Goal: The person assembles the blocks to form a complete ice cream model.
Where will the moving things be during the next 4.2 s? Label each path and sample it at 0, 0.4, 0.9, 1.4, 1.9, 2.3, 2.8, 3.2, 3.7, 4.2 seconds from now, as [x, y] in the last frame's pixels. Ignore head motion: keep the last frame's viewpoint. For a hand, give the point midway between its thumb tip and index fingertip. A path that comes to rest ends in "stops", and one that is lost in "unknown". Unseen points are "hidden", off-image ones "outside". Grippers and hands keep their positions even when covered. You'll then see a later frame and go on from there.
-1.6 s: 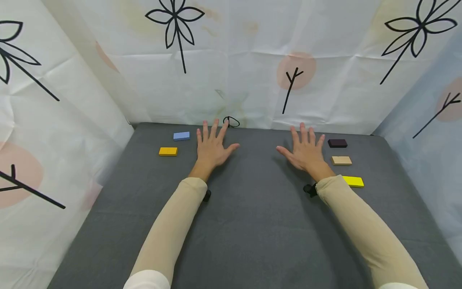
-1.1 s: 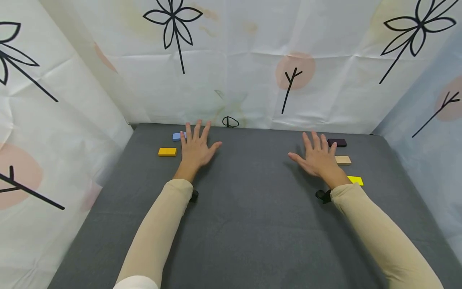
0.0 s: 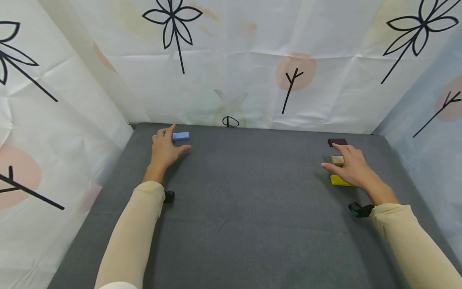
short orange-yellow block: [168, 152] [168, 152] [168, 152] [171, 152] [170, 152] [170, 154] [173, 153] [175, 153] [180, 152] [184, 151]
long yellow block: [342, 181] [342, 181] [342, 181] [349, 180] [349, 181] [349, 182] [343, 182] [337, 182] [328, 182] [319, 182]
left hand: [179, 134] [170, 136] [165, 140] [165, 146] [164, 149] [166, 151] [169, 150] [172, 150] [176, 149] [181, 148]
right hand: [329, 154] [336, 162] [347, 173] [350, 178] [351, 177] [351, 178] [343, 177] [335, 177] [327, 177] [318, 177]

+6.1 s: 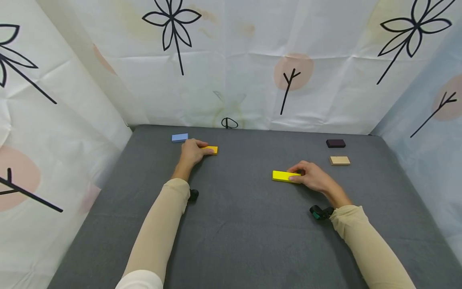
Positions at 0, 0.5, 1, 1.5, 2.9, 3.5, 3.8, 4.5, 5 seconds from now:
short orange-yellow block: [209, 150] [218, 151] [223, 151] [227, 151] [237, 151] [242, 152] [245, 152] [250, 154] [251, 153]
long yellow block: [287, 177] [282, 176] [278, 176] [271, 177] [264, 182] [262, 184] [259, 185] stops
left hand: [209, 147] [217, 148] [223, 147] [226, 147] [234, 148] [238, 149] [240, 149] [247, 151] [246, 151]
right hand: [288, 176] [284, 176] [281, 176] [274, 177] [268, 182] [264, 185] [261, 186] [258, 186] [265, 172]

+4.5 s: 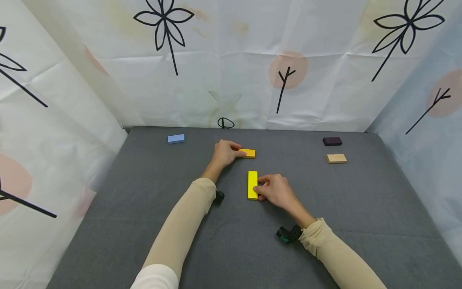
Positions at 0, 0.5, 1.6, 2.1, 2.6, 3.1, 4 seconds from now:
short orange-yellow block: [247, 153] [247, 153] [247, 153] [247, 153] [248, 155] [251, 158] [251, 164]
left hand: [243, 151] [243, 151] [240, 151] [240, 152] [242, 154] [244, 157] [244, 163]
right hand: [254, 186] [262, 172] [252, 151] [251, 153] [254, 154] [256, 157] [258, 163]

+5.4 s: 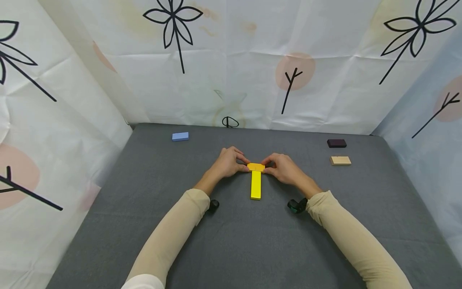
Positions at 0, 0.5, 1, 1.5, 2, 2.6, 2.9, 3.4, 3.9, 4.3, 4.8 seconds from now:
left hand: [249, 167] [249, 167] [249, 167] [252, 166] [258, 172] [260, 182] stops
right hand: [262, 168] [263, 168] [262, 168] [267, 163] [279, 156] [299, 150] [308, 149] [326, 148] [343, 148] [346, 155] [344, 158]

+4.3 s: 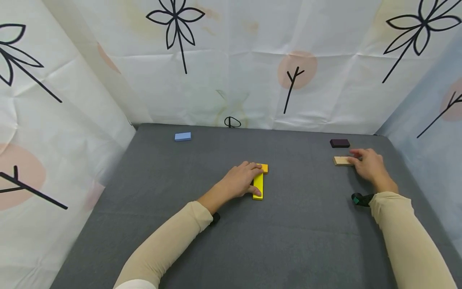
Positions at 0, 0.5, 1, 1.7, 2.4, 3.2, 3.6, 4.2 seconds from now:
beige wooden block: [344, 161] [340, 161] [333, 161] [319, 160] [304, 160] [289, 159] [282, 159] [276, 161]
right hand: [349, 154] [347, 157] [338, 157] [323, 156] [308, 157] [292, 157] [286, 157] [279, 158]

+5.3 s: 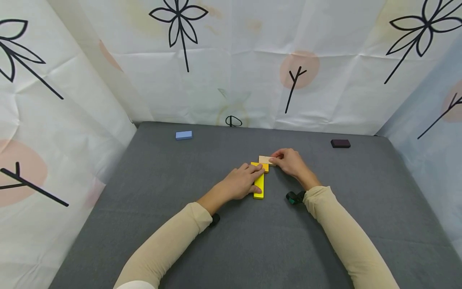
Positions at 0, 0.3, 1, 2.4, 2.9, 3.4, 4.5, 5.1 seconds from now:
right hand: [271, 159] [267, 158] [265, 158] [283, 147] [298, 141] [314, 139] [341, 137] [345, 142]

